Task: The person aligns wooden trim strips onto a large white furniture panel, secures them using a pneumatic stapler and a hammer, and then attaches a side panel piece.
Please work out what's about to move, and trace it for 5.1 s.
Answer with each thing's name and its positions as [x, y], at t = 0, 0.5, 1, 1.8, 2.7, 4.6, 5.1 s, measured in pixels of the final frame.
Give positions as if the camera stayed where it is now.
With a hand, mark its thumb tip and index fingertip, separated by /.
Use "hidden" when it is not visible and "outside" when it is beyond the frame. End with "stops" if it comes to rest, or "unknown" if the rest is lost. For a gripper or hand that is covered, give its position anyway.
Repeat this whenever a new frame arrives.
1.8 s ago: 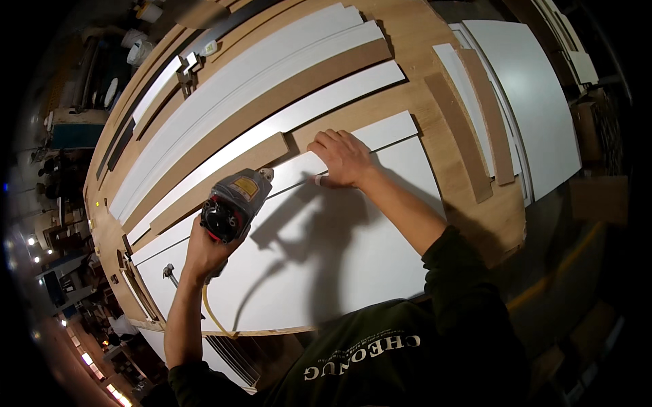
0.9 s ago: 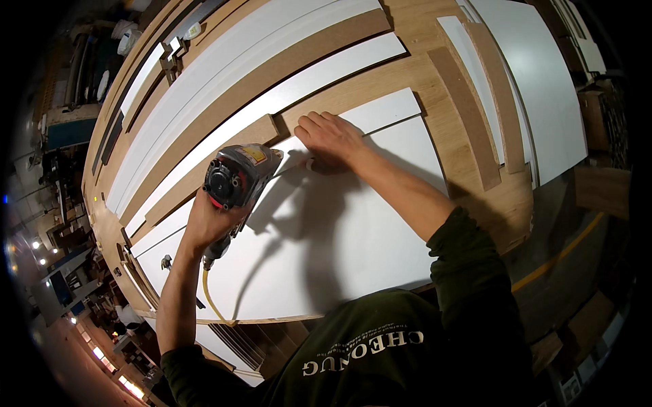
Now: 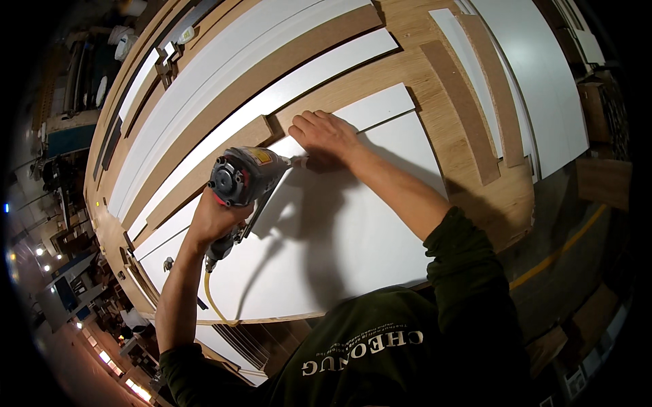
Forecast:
grey pneumatic stapler: [244, 181] [247, 183] [251, 175] [270, 217] [266, 233] [246, 327] [217, 328]
left hand: [250, 206]/[245, 194] [254, 204]/[247, 194] [258, 199]/[252, 190] [260, 231]/[256, 217] [264, 267]/[254, 262] [253, 339]/[247, 329] [230, 340]/[222, 330]
right hand: [305, 147]/[303, 136] [320, 148]/[311, 127] [321, 141]/[317, 127] [307, 158]/[300, 126] [279, 166]/[282, 134] [345, 230]/[360, 208] [271, 173]/[279, 134]

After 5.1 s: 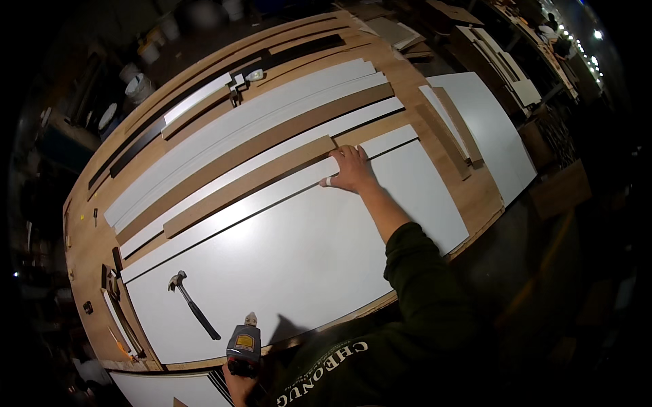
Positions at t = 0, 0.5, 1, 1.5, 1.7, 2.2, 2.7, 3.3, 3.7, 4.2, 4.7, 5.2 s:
grey pneumatic stapler: [243, 348] [216, 319] [226, 219] [246, 206] [246, 205] [246, 203] [208, 303] [190, 376] [147, 343] [138, 281] [153, 271] [156, 272]
left hand: [261, 361]/[248, 352] [224, 336]/[218, 331] [231, 238]/[224, 227] [251, 217]/[246, 214] [252, 217]/[247, 213] [253, 214]/[250, 211] [216, 324]/[209, 310] [197, 390]/[190, 381] [146, 354]/[142, 346] [138, 296]/[138, 287] [153, 281]/[151, 277] [156, 281]/[154, 279]
right hand: [325, 182]/[335, 154] [295, 199]/[298, 171] [293, 197]/[297, 175] [298, 183]/[293, 177] [297, 184]/[291, 179] [296, 196]/[293, 180] [296, 194]/[294, 174] [200, 241]/[199, 220] [197, 255]/[195, 236] stops

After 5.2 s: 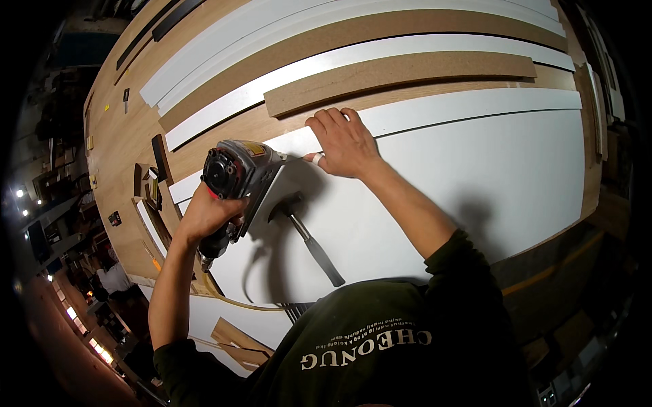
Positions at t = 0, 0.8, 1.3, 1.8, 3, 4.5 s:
grey pneumatic stapler: [238, 180] [75, 311] [86, 249] [91, 242] [470, 342] [470, 342]
left hand: [246, 201]/[240, 196] [200, 267]/[196, 262] [186, 223]/[190, 212] [192, 220]/[194, 213] [329, 277]/[308, 261] [381, 223]/[373, 204]
right hand: [310, 155]/[313, 123] [256, 175]/[252, 147] [242, 178]/[242, 155] [242, 177]/[243, 154] [390, 137]/[432, 112] [498, 206]/[513, 196]

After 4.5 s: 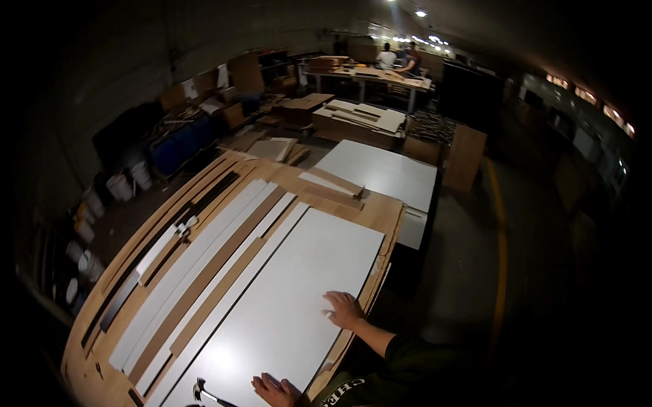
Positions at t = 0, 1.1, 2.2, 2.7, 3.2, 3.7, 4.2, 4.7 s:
claw hammer with black grip: [217, 399] [217, 399] [252, 357] [257, 342] stops
left hand: [282, 382]/[263, 375] outside [263, 397]/[252, 402] [272, 382]/[263, 386] [272, 378]/[257, 379] [275, 378]/[256, 380] [275, 382]/[259, 384] [274, 394]/[265, 395]
right hand: [324, 310]/[326, 295] [316, 353]/[312, 341] [283, 364]/[278, 349] [283, 366]/[276, 349] [287, 360]/[279, 345] [291, 348]/[297, 345] stops

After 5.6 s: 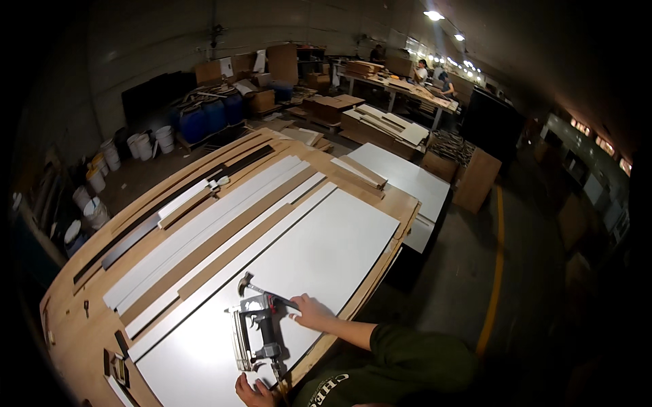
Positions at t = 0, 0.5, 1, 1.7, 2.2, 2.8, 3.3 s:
grey pneumatic stapler: [259, 332] [250, 336] [243, 330] stops
claw hammer with black grip: [269, 294] [243, 303] stops
short white trim strip with brown back: hidden outside outside outside [158, 394] [162, 395] [164, 396]
left hand: [259, 383]/[243, 378] outside outside outside outside outside [244, 372]/[232, 366]
right hand: [292, 316]/[294, 301] [234, 320]/[228, 308] [186, 402]/[173, 385] [182, 400]/[169, 384] [176, 400]/[160, 382] [170, 390]/[155, 372] [298, 273]/[303, 265]

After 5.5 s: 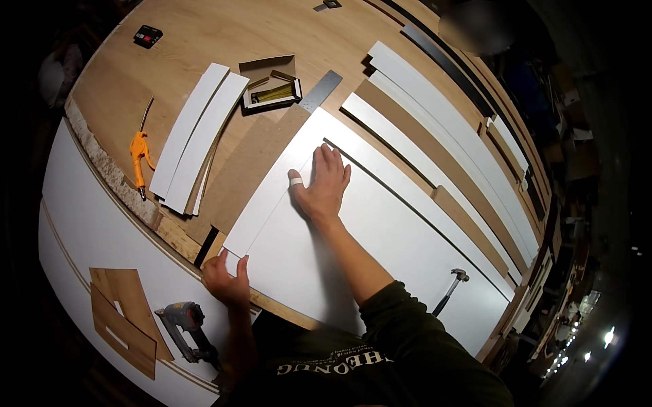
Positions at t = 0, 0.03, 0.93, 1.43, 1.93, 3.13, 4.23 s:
grey pneumatic stapler: [186, 330] [186, 330] [184, 327] [197, 212] [301, 144] [297, 143] [257, 196]
left hand: [241, 260]/[222, 253] [243, 260]/[224, 253] [197, 320]/[164, 315] [183, 222]/[179, 208] [282, 130]/[281, 132] [281, 128]/[278, 130] [239, 196]/[239, 189]
right hand: [295, 174]/[322, 150] [295, 174]/[322, 150] [273, 201]/[305, 170] [268, 203]/[300, 169] [266, 206]/[292, 170] [269, 209]/[290, 169] [262, 213]/[292, 168]

